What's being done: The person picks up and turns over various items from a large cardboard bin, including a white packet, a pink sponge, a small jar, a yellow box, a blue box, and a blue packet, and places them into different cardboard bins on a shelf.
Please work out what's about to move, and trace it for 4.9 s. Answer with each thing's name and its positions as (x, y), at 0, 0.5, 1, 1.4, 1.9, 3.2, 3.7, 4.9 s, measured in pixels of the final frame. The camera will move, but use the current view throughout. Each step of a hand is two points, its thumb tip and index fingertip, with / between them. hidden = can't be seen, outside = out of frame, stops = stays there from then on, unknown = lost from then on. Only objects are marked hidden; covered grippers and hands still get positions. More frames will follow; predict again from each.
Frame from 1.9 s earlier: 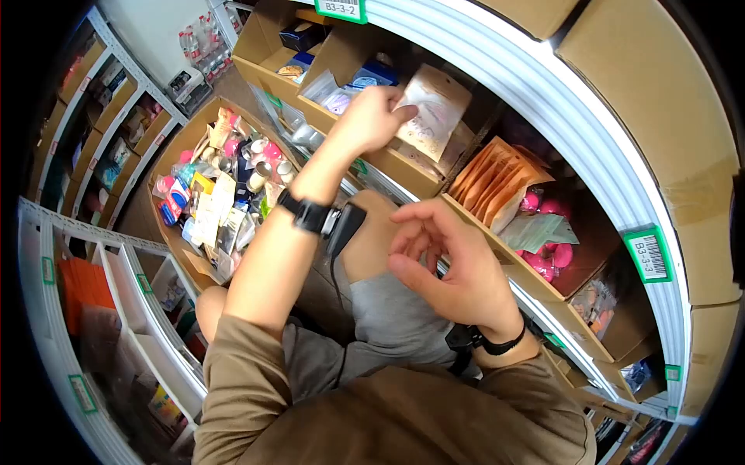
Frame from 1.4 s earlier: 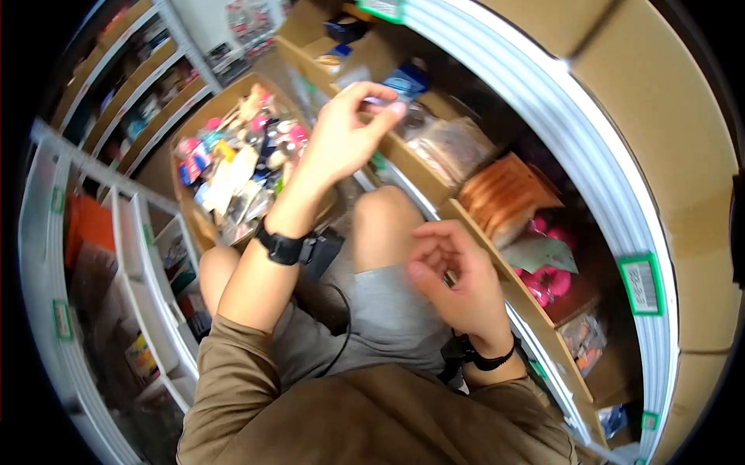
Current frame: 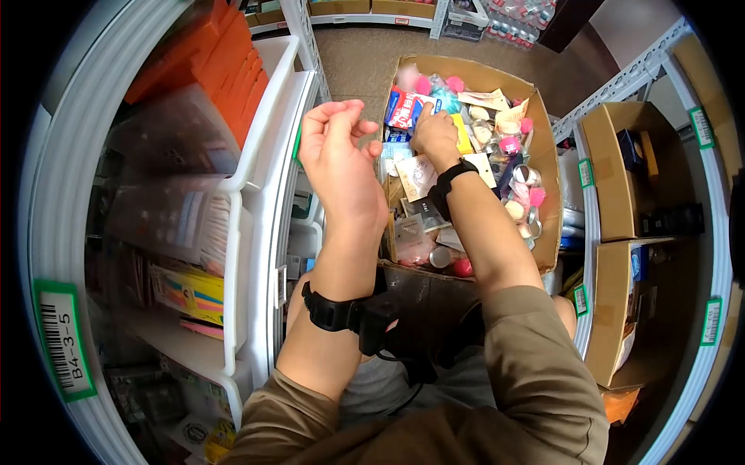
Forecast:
clear box of two brown puffs: (425, 213) (518, 113) (600, 209) (622, 210) (643, 236) (624, 309) (622, 312) (622, 304)
left hand: (350, 105)/(343, 102) (444, 115)/(436, 101) (558, 225)/(553, 150) (565, 227)/(555, 170) (576, 239)/(573, 192) (612, 277)/(613, 268) (612, 277)/(613, 269) (608, 289)/(606, 278)
right hand: (417, 136)/(433, 106) (561, 101)/(536, 117) (611, 244)/(656, 190) (641, 218)/(652, 183) (646, 219)/(661, 194) (632, 306)/(632, 306) (626, 304)/(627, 300) (625, 291)/(620, 296)

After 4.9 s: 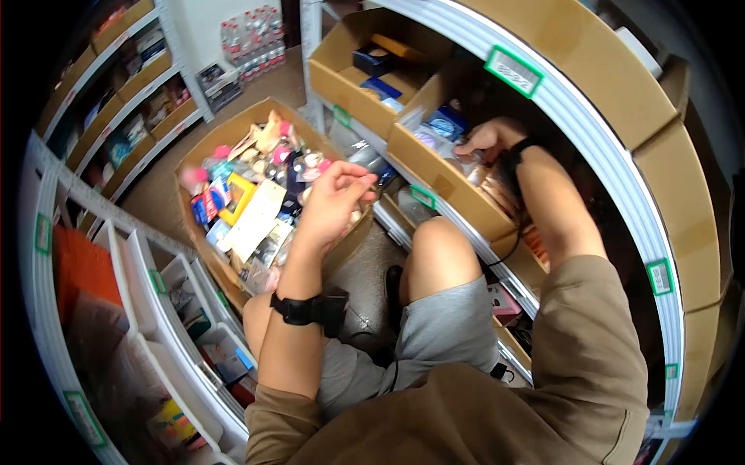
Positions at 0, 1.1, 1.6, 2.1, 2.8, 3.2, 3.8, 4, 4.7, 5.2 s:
wrapped pink sponge: hidden (221, 153) (221, 153) (221, 153) (221, 140) (208, 151) (337, 147) (359, 172) (463, 281) (593, 292)
left hand: (370, 176)/(367, 171) (216, 189)/(214, 190) (206, 189)/(205, 191) (220, 193)/(218, 194) (208, 186)/(206, 186) (190, 179)/(189, 161) (300, 183)/(286, 167) (320, 176)/(307, 152) (471, 256)/(471, 258) (522, 284)/(520, 281)
right hand: (454, 151)/(464, 157) (227, 78)/(226, 73) (220, 153)/(218, 146) (229, 154)/(215, 143) (212, 149)/(209, 132) (216, 171)/(168, 159) (368, 166)/(338, 123) (364, 219)/(354, 190) (477, 313)/(482, 265) (599, 296)/(602, 284)

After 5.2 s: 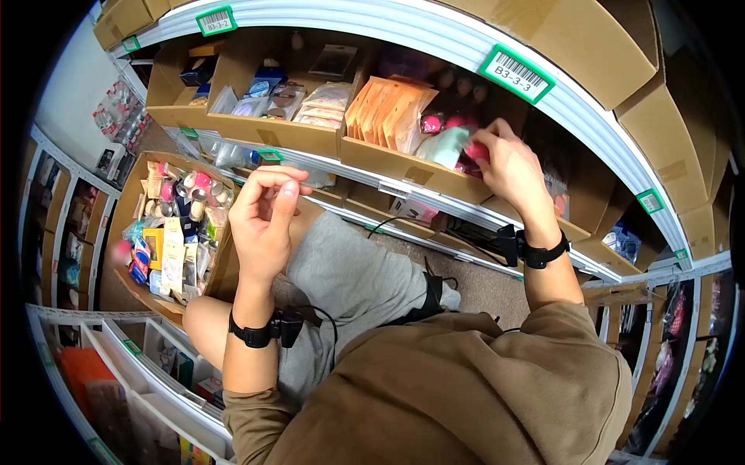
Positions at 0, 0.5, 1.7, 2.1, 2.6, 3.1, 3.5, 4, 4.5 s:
pale green packets: (443, 146) (454, 142) (432, 123) (439, 119) (432, 121) (419, 123) (420, 108) (405, 105) (413, 105)
stack of orange packets: (388, 114) (388, 114) (384, 103) (372, 104) (365, 106) (382, 101) (377, 106) (370, 107) (378, 104)
left hand: (292, 181)/(296, 179) (271, 176)/(277, 173) (424, 140)/(423, 121) (438, 125)/(420, 120) (427, 122)/(413, 113) (418, 143)/(401, 131) (442, 139)/(444, 128) (425, 136)/(419, 134) (425, 141)/(425, 133)
right hand: (480, 149)/(477, 135) (475, 146)/(479, 125) (426, 162)/(439, 123) (422, 163)/(431, 138) (419, 178)/(426, 153) (419, 161)/(435, 131) (471, 141)/(466, 129) (448, 127)/(460, 116) (445, 145)/(456, 138)

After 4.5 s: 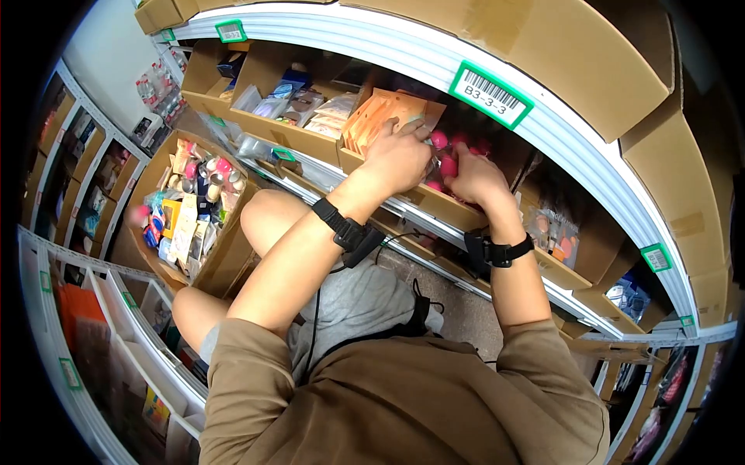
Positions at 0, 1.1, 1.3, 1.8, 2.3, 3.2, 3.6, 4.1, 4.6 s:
clear bag with pale powder puff: (138, 215) (138, 215) (138, 215) (138, 215) (138, 215) (109, 198) (136, 189) (144, 188) (151, 177)
pale green packets: (416, 124) hidden hidden hidden hidden hidden (369, 155) stops
stack of orange packets: (382, 120) hidden hidden hidden hidden (336, 129) stops
left hand: (421, 161)/(422, 153) (123, 219)/(126, 218) (118, 232)/(119, 230) (123, 234)/(122, 234) unknown
right hand: (443, 168)/(459, 163) (78, 217)/(87, 192) (56, 206)/(64, 188) (109, 204)/(111, 191) unknown

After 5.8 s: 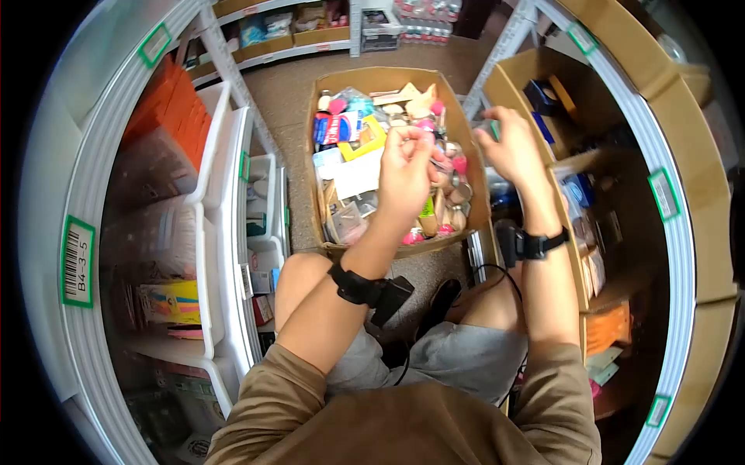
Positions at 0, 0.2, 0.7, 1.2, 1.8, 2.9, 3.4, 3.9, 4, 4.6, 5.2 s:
clear jar with cream sponge: (324, 101) (324, 101) (324, 101) (335, 64) (476, 141) (498, 134) (491, 145) (493, 130) (506, 130) (516, 159) (522, 163)
second wrapped pink sponge: (338, 106) (338, 106) (344, 96) (354, 80) (428, 125) (438, 155) (422, 145) (437, 144) (449, 148) (472, 180) (473, 166)
clear container with white sponge: hidden hidden hidden hidden hidden hidden hidden (634, 202) (634, 202) (617, 188) (609, 182)
left hand: (427, 133)/(426, 132) (410, 123)/(397, 118) (343, 109)/(329, 106) (319, 102)/(307, 98) (429, 128)/(428, 102) (479, 172)/(465, 135) (453, 148)/(443, 112) (467, 142)/(460, 120) (477, 146)/(470, 126) (496, 161)/(492, 127) (499, 161)/(496, 135)
right hand: (482, 129)/(490, 113) (389, 114)/(392, 96) (326, 112)/(327, 90) (327, 89)/(343, 46) (434, 156)/(517, 126) (495, 161)/(538, 117) (480, 166)/(502, 118) (510, 152)/(533, 115) (525, 155)/(544, 115) (607, 183)/(609, 182) (610, 182)/(614, 174)

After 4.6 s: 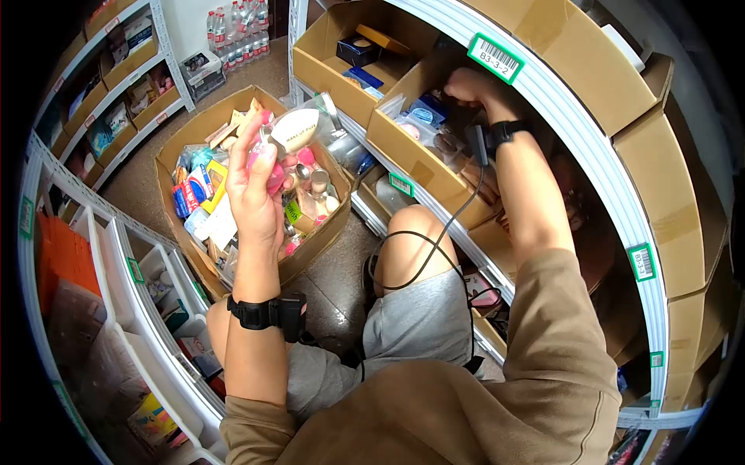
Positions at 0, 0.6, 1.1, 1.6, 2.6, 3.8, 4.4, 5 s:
clear jar with cream sponge: (298, 128) (315, 125) (307, 115) (274, 146) (311, 138) (348, 127) (467, 98) hidden
second wrapped pink sponge: (270, 174) (272, 156) (275, 160) (262, 214) (291, 192) (317, 170) (302, 184) (326, 164)
clear container with white sponge: (458, 86) (460, 87) (455, 79) (337, 164) (469, 102) hidden hidden hidden
left hand: (270, 145)/(261, 116) (284, 141)/(278, 119) (290, 138)/(280, 118) (252, 183)/(245, 156) (289, 168)/(281, 145) (327, 150)/(318, 130) (298, 171)/(295, 149) (344, 167)/(316, 139)
right hand: (447, 88)/(450, 85) (462, 86)/(464, 77) (454, 62)/(465, 57) (383, 120)/(362, 104) (468, 83)/(480, 70) (370, 97)/(365, 93) (460, 90)/(463, 78) (460, 84)/(464, 78)

